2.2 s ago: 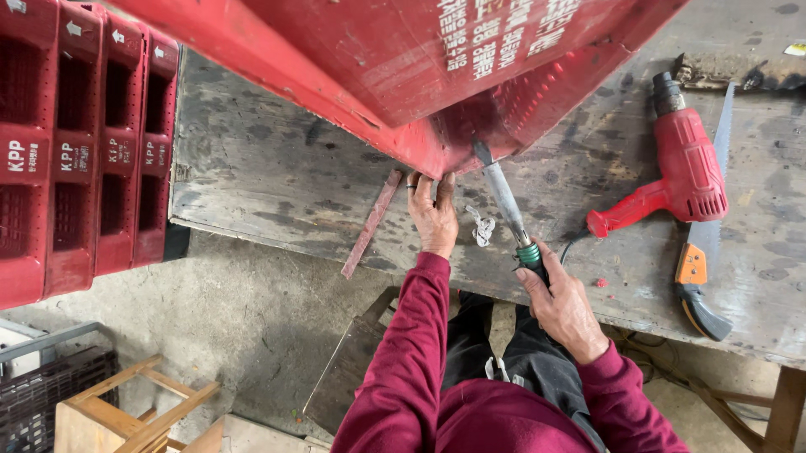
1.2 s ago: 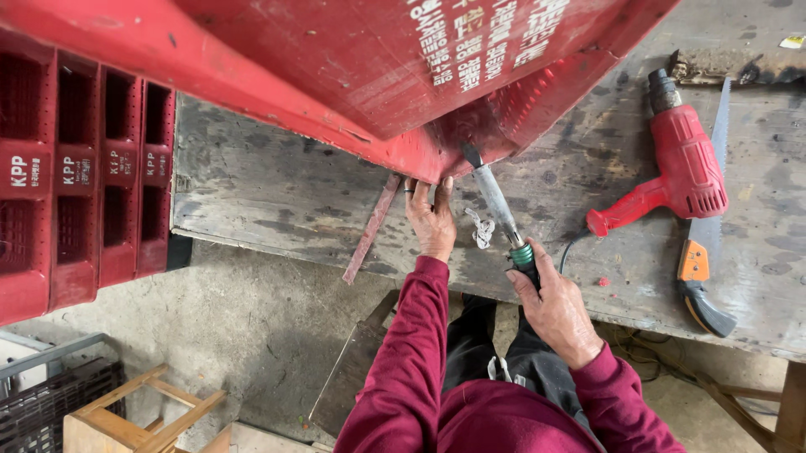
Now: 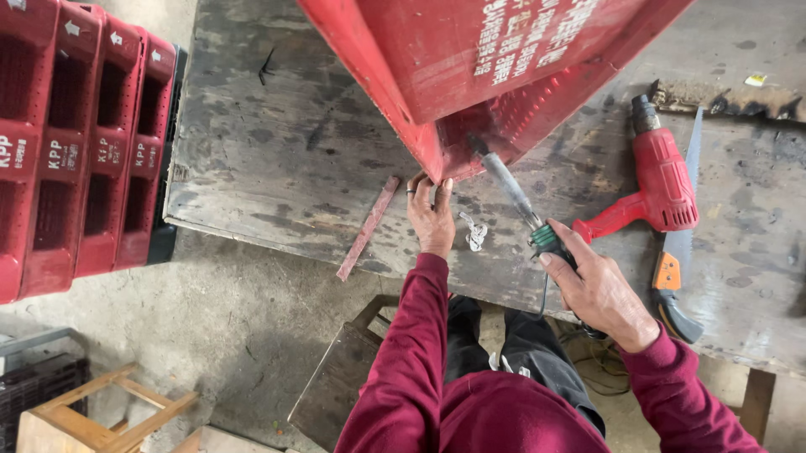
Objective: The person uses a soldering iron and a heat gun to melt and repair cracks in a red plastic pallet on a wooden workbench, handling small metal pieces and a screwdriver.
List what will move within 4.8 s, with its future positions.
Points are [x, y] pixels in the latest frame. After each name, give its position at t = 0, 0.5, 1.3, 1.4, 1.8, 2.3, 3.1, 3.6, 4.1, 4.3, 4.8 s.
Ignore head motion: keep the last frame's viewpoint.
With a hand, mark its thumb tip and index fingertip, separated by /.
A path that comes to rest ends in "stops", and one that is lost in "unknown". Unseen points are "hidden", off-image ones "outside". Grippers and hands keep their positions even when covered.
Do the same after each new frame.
green-handled soldering iron: [529, 214] [542, 208] [558, 222] [547, 224] [524, 245] [516, 247] [515, 249] [522, 246] [518, 246] [519, 247] [535, 238]
left hand: [449, 179]/[441, 175] [450, 179]/[442, 172] [454, 171]/[445, 168] [455, 173]/[444, 171] [470, 187]/[456, 177] [486, 187]/[489, 185] [485, 199]/[489, 195] [488, 194]/[483, 196] [487, 204]/[480, 201] [498, 198]/[496, 194] [494, 190]/[470, 217]
right hand: [546, 261]/[552, 225] [559, 245]/[563, 207] [573, 258]/[574, 225] [563, 266]/[565, 234] [532, 285]/[540, 253] [515, 286]/[527, 259] [515, 286]/[521, 262] [517, 280]/[530, 256] [514, 279]/[522, 257] [514, 278]/[524, 254] [529, 273]/[544, 245]

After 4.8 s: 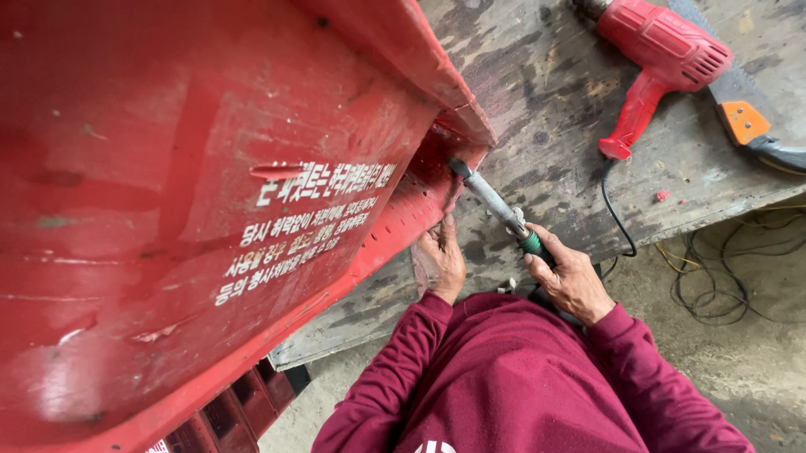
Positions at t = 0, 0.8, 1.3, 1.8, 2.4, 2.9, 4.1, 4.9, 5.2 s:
green-handled soldering iron: [515, 225] [514, 233] [512, 221] [511, 243] [505, 245] [506, 258] [501, 247] [501, 259] [503, 255]
left hand: [449, 213]/[448, 242] [454, 219]/[455, 213] [446, 217]/[447, 247] [443, 224]/[449, 231] [443, 227]/[444, 220] [441, 230]/[440, 221] [446, 237]/[446, 229] [448, 229]/[451, 217] [449, 230]/[452, 215]
right hand: [527, 261]/[528, 225] [533, 272]/[533, 231] [536, 259]/[537, 210] [531, 285]/[534, 239] [522, 282]/[521, 245] [522, 293]/[520, 261] [513, 283]/[513, 252] [513, 291]/[513, 266] [514, 287]/[512, 263]

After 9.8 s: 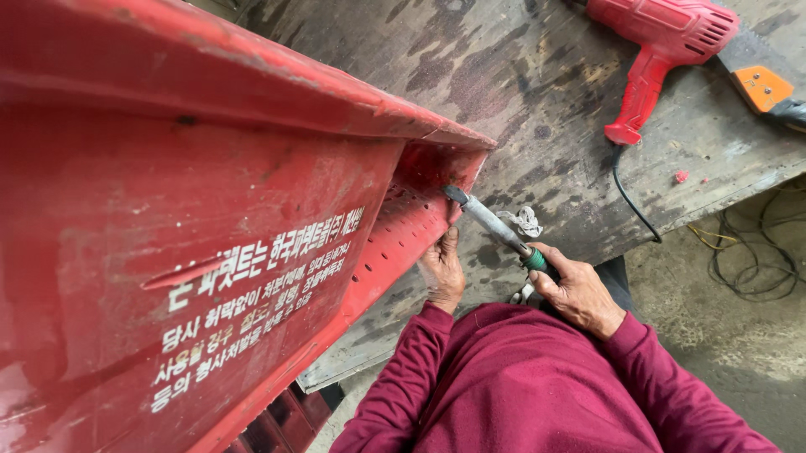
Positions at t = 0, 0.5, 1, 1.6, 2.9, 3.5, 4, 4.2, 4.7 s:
right hand: [534, 274]/[530, 245] [531, 275]/[530, 246] [534, 274]/[533, 244] [535, 281]/[532, 254] [542, 278]/[539, 253] [539, 274]/[538, 245] [547, 270]/[542, 244] [552, 274]/[548, 240] [540, 279]/[538, 248]

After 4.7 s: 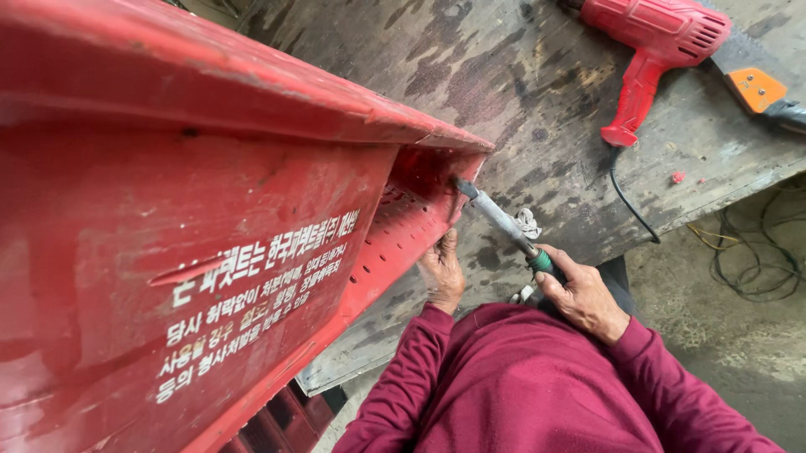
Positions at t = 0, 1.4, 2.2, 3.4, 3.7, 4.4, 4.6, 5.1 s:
green-handled soldering iron: [523, 242] [526, 251] [521, 248] [518, 247] [552, 224] [620, 167] [624, 158] [637, 146]
small crumpled white rag: [528, 223] [528, 223] [528, 223] [528, 223] [528, 223] [477, 198] [462, 191] [481, 177]
left hand: [454, 231]/[454, 215] [455, 231]/[456, 220] [453, 234]/[451, 218] [451, 237]/[451, 220] [498, 244]/[484, 230] [525, 201]/[517, 191] [490, 201]/[475, 191] [494, 180]/[479, 168]
right hand: [540, 277]/[537, 246] [544, 282]/[543, 255] [541, 279]/[536, 251] [533, 278]/[533, 251] [573, 259]/[576, 226] [672, 199]/[658, 156] [679, 189]/[663, 160] [692, 167]/[670, 148]

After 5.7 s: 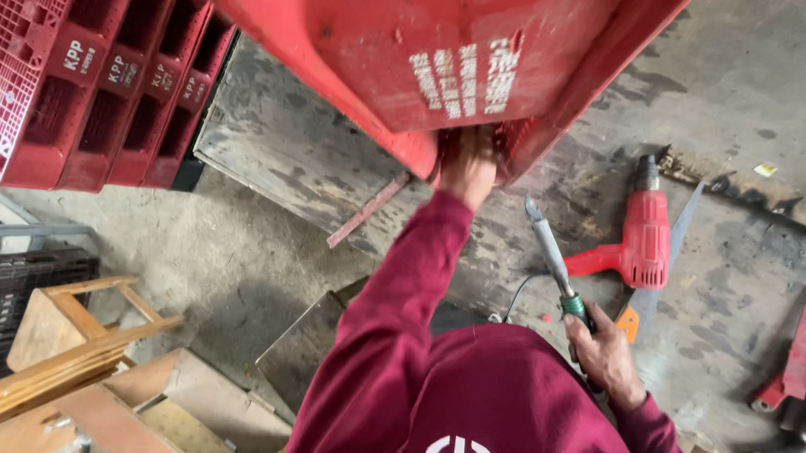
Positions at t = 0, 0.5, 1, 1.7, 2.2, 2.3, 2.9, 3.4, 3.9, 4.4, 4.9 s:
green-handled soldering iron: [562, 278] [565, 283] [557, 284] [552, 292] [509, 264] [507, 262] [493, 261] [484, 266] [483, 251] [486, 237] [491, 222]
left hand: [487, 153]/[482, 124] [478, 172]/[479, 147] [467, 221]/[467, 207] [483, 155]/[482, 127] [443, 226]/[449, 219] [439, 217]/[448, 222] [450, 196]/[445, 194] [450, 193]/[446, 202] [442, 196]/[441, 200] stops
right hand: [570, 326]/[570, 312] [570, 323]/[570, 311] [561, 321]/[559, 310] [558, 330]/[555, 314] [509, 300]/[523, 276] [504, 299]/[520, 274] [490, 297]/[504, 275] [478, 296]/[493, 278] [478, 290]/[501, 264] [480, 280]/[503, 256] [491, 265]/[514, 233]

